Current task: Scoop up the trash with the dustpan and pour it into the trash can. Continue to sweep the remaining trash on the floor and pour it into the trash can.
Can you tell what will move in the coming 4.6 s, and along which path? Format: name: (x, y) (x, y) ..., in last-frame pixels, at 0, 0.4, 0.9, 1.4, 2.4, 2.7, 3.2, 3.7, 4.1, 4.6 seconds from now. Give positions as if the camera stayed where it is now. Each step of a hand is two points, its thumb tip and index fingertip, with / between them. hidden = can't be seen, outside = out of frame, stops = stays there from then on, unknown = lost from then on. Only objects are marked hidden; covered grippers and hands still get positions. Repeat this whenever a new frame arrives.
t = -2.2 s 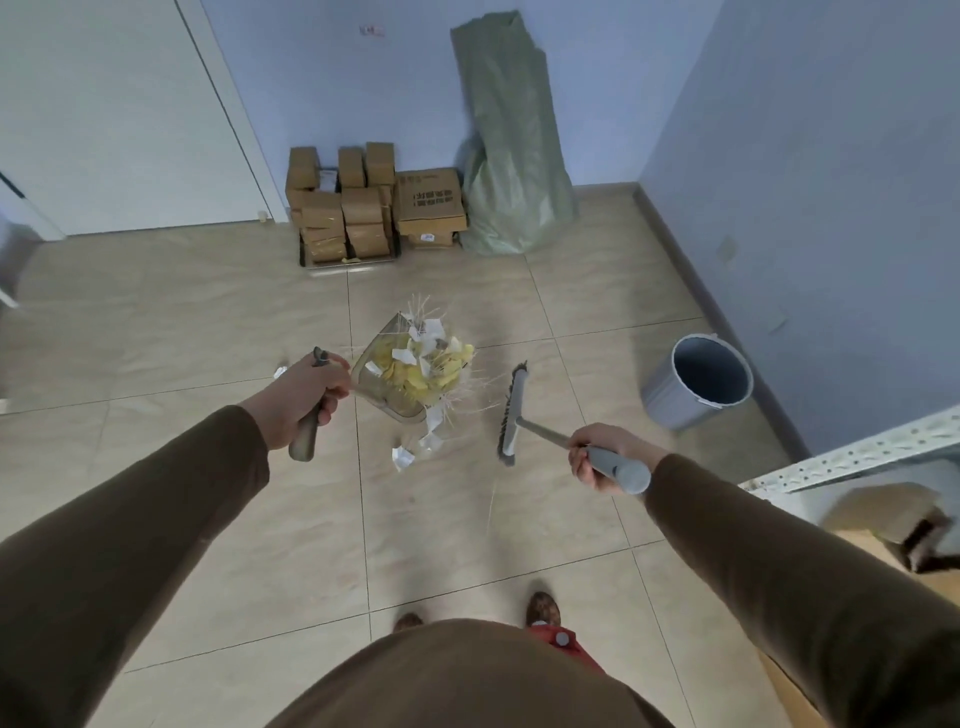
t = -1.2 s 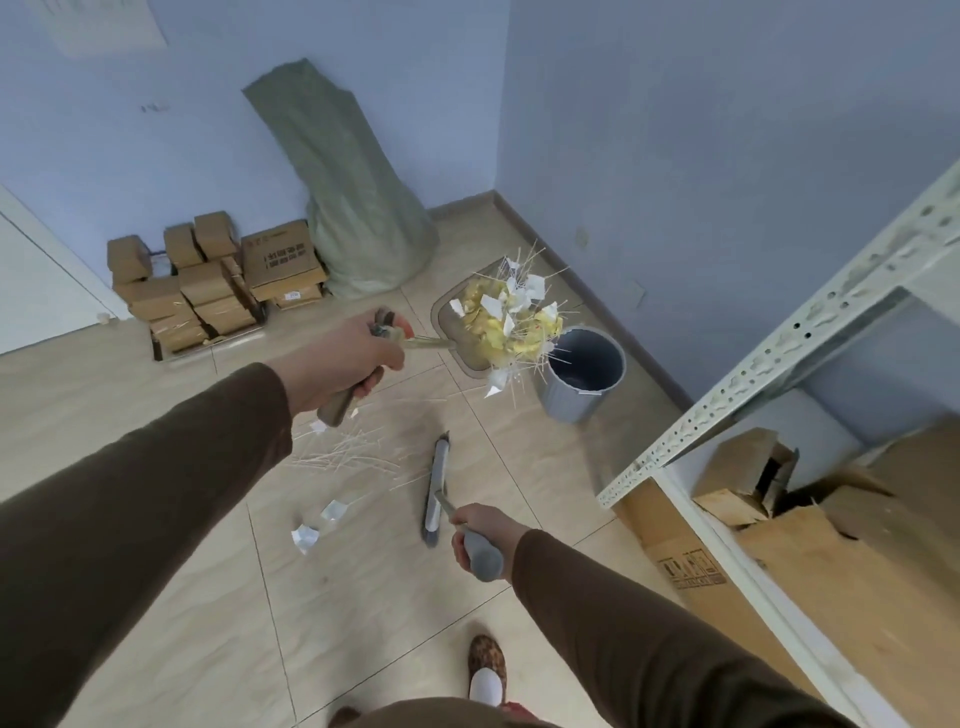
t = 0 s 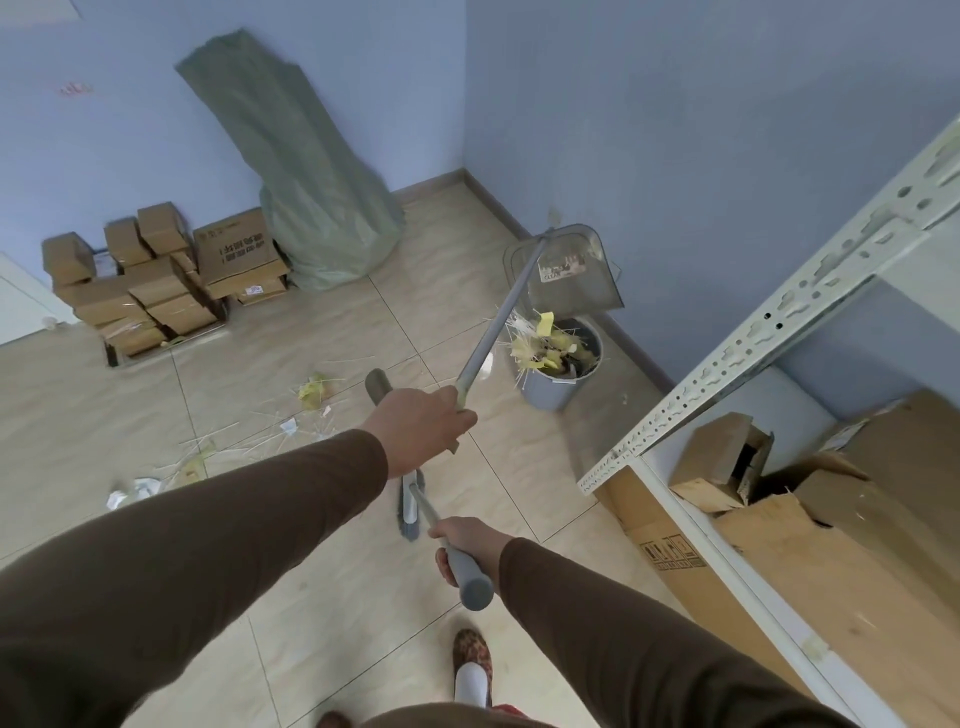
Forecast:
long-handled gray dustpan: (552, 275) (546, 262) (398, 281) (240, 277) (270, 237) (338, 323) stops
gray broom: (429, 515) (426, 515) (431, 494) (399, 414) (346, 310) (373, 309) (452, 339) (473, 311) (492, 274) (501, 326)
left hand: (420, 428)/(454, 410) (397, 412)/(436, 392) (312, 366)/(340, 351) (173, 297)/(182, 285) (198, 177)/(198, 144) (208, 199)/(209, 169) (291, 320)/(288, 311) (324, 326)/(324, 321) (345, 325)/(345, 323) (366, 338)/(367, 336)
right hand: (433, 537)/(437, 542) (432, 538)/(434, 543) (456, 521)/(458, 523) (439, 433)/(432, 427) (371, 316)/(372, 316) (395, 315)/(398, 315) (470, 333)/(473, 350) (491, 304)/(491, 319) (513, 276)/(510, 283) (523, 328)/(522, 336)

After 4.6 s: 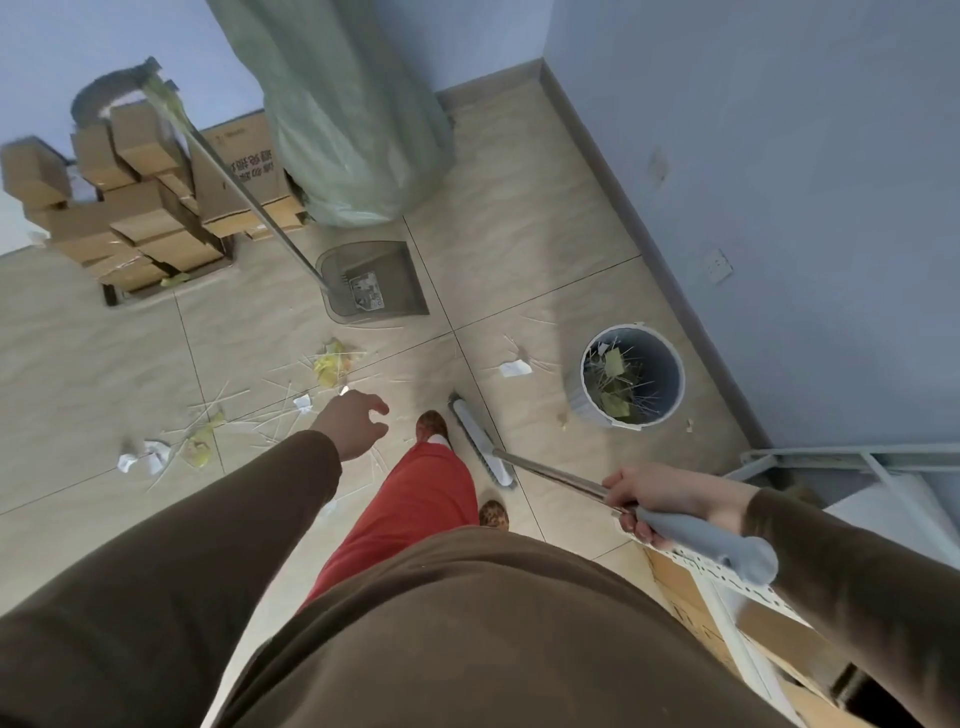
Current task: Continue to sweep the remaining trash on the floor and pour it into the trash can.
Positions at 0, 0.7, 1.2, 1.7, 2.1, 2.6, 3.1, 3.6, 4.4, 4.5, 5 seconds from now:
gray broom: (574, 482) (605, 345) (546, 434) (521, 622) (636, 590) (675, 501) (711, 500) (615, 558) (453, 545) (452, 534) (364, 575)
blue-gray trash can: (627, 377) (627, 377) (627, 377) (627, 377) (626, 386) (581, 318) (570, 301) stops
pile of paper scraps, peels and sticks: (300, 413) (300, 413) (300, 413) (300, 413) (300, 413) (300, 413) (300, 413) (300, 413) (300, 413) (300, 413) (223, 542)
left hand: (382, 425)/(386, 412) (409, 404)/(413, 391) (397, 473)/(403, 456) (379, 529)/(387, 510) (384, 531)/(392, 513) (425, 522)/(431, 503) (413, 541)/(418, 520) (429, 546)/(435, 524) (333, 611)/(339, 585) (329, 612)/(335, 585) (244, 679)/(252, 650)
right hand: (609, 503)/(603, 505) (634, 384)/(627, 376) (553, 503)/(544, 475) (556, 660)/(547, 697) (653, 607)/(660, 622) (686, 551)/(677, 536) (684, 542)/(681, 543) (618, 619)/(619, 599) (486, 579)/(478, 569) (479, 583)/(475, 560) (391, 611)/(389, 589)

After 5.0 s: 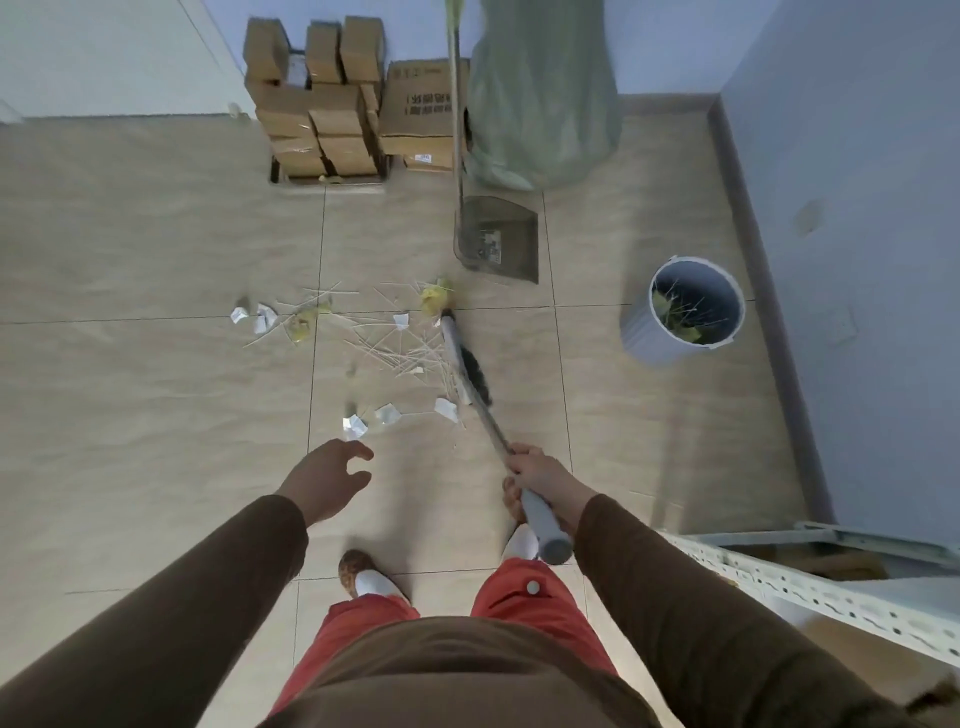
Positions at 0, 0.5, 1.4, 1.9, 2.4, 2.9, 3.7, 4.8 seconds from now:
long-handled gray dustpan: (489, 237) (489, 237) (489, 237) (489, 237) (489, 237) (489, 237) (489, 237) (461, 120)
gray broom: (492, 428) (407, 497) (189, 568) (250, 443) (157, 340) (124, 261) (252, 193) (409, 180)
pile of paper scraps, peels and sticks: (393, 351) (366, 345) (366, 345) (366, 345) (366, 345) (355, 321) (383, 352) (383, 352)
left hand: (365, 473)/(371, 457) (229, 520)/(238, 493) (97, 485)/(127, 535) (133, 488)/(138, 475) (119, 392)/(128, 385) (21, 355)/(34, 350) (101, 298)/(111, 299) outside
right hand: (510, 464)/(507, 451) (377, 539)/(400, 528) (216, 609)/(232, 569) (283, 433)/(292, 438) (197, 357)/(190, 349) (143, 268)/(140, 278) (269, 209)/(257, 217) (440, 195)/(434, 216)

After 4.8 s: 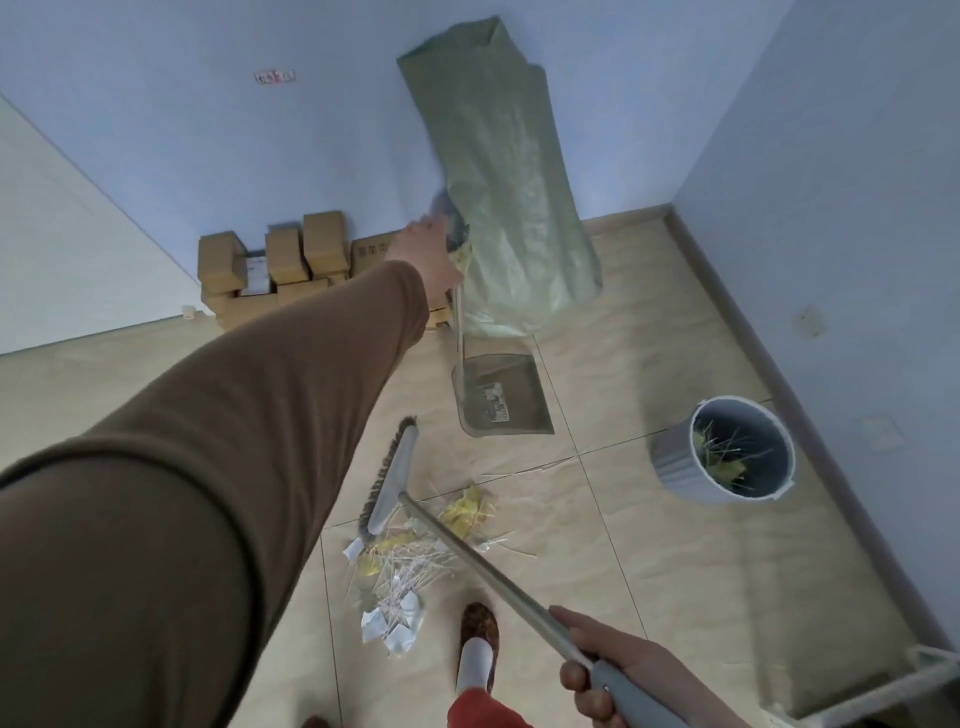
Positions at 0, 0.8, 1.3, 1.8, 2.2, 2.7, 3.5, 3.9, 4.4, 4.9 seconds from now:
long-handled gray dustpan: (492, 390) (407, 483) (315, 695) outside outside outside outside outside outside outside
gray broom: (495, 581) (466, 678) (614, 691) outside outside outside outside outside (334, 699) (442, 667)
pile of paper scraps, peels and sticks: (410, 563) (410, 563) (410, 563) outside outside outside outside outside outside outside
left hand: (459, 277)/(440, 219) (273, 426)/(262, 427) unknown
right hand: (565, 647)/(532, 609) (500, 704)/(502, 694) outside outside outside outside outside outside outside/(396, 683) (585, 710)/(552, 677)

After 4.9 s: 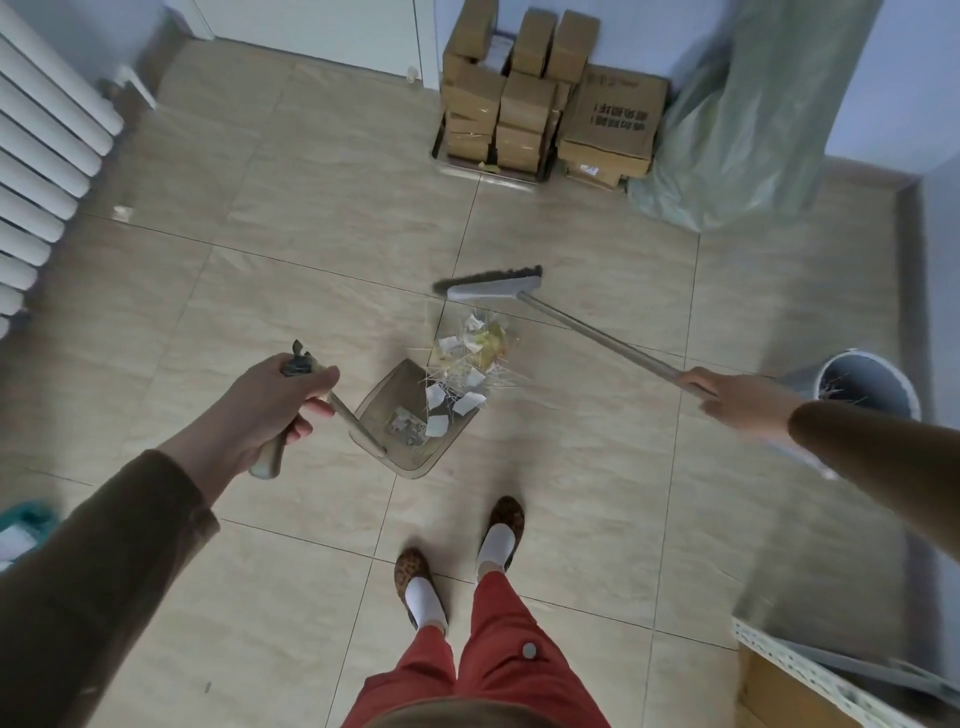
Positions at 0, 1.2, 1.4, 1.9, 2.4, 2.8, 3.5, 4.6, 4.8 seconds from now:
long-handled gray dustpan: (405, 420) (415, 412) (408, 418) (417, 412) (444, 381) (560, 338) outside outside outside
gray broom: (600, 338) (524, 446) (516, 493) (582, 527) (640, 577) (641, 593) (781, 641) (806, 657) (825, 670)
pile of paper scraps, peels and sticks: (466, 360) (430, 431) (413, 436) (418, 438) (438, 436) (615, 442) outside (858, 406) (858, 406)
left hand: (338, 368)/(326, 379) (340, 395)/(331, 406) (334, 405)/(330, 405) (321, 446)/(319, 431) (345, 456)/(347, 419) (468, 455)/(483, 415) outside outside outside
right hand: (711, 401)/(685, 380) (564, 520)/(551, 486) (571, 566)/(553, 523) (659, 637)/(635, 582) (675, 677)/(672, 632) (664, 617)/(669, 623) (762, 665)/(758, 658) (785, 696)/(782, 696) (813, 706)/(814, 711)

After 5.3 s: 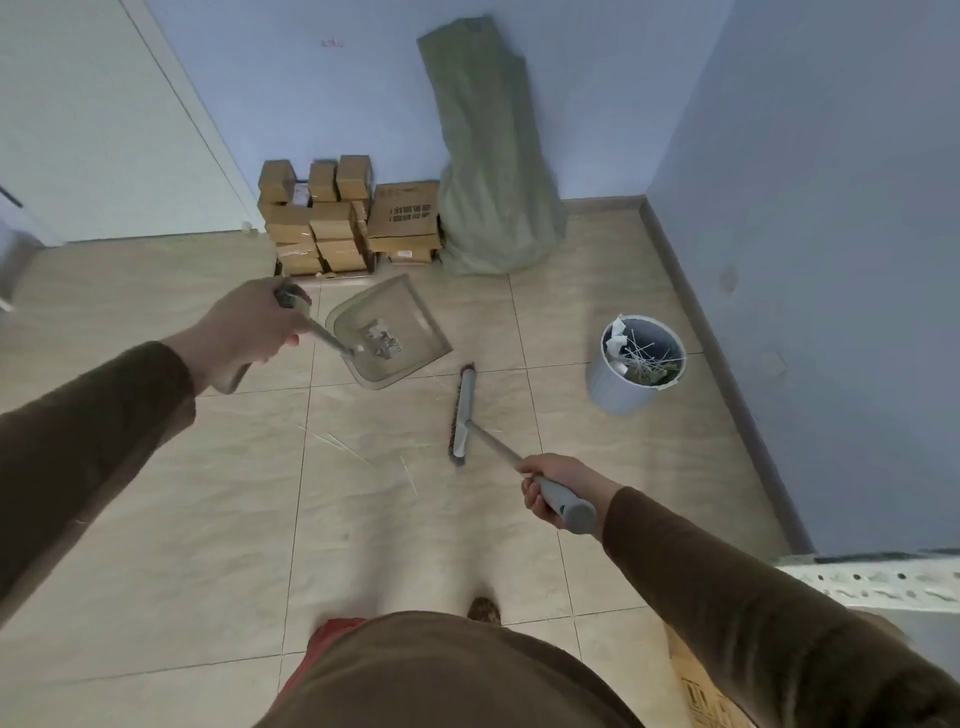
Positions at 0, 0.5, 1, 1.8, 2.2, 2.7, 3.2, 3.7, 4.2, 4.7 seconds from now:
long-handled gray dustpan: (381, 333) (264, 516) (224, 544) (252, 503) stops
gray broom: (502, 450) (443, 426) (303, 435) (269, 391) (346, 345) (403, 339) (410, 326) (400, 306) (366, 328) (369, 317)
left hand: (303, 323)/(309, 314) (108, 484)/(111, 486) outside (130, 487)/(126, 476) (227, 428)/(230, 429) (255, 419)/(255, 421) (246, 396)/(249, 398) (246, 405)/(249, 408) (243, 409)/(247, 412) (230, 381)/(233, 385)
right hand: (515, 472)/(525, 481) (460, 449)/(463, 438) (323, 457)/(332, 447) (299, 399)/(296, 403) (385, 354)/(381, 352) (438, 336)/(429, 333) (436, 323)/(427, 323) (425, 299)/(417, 302) (387, 327)/(382, 326) (389, 312)/(387, 315)

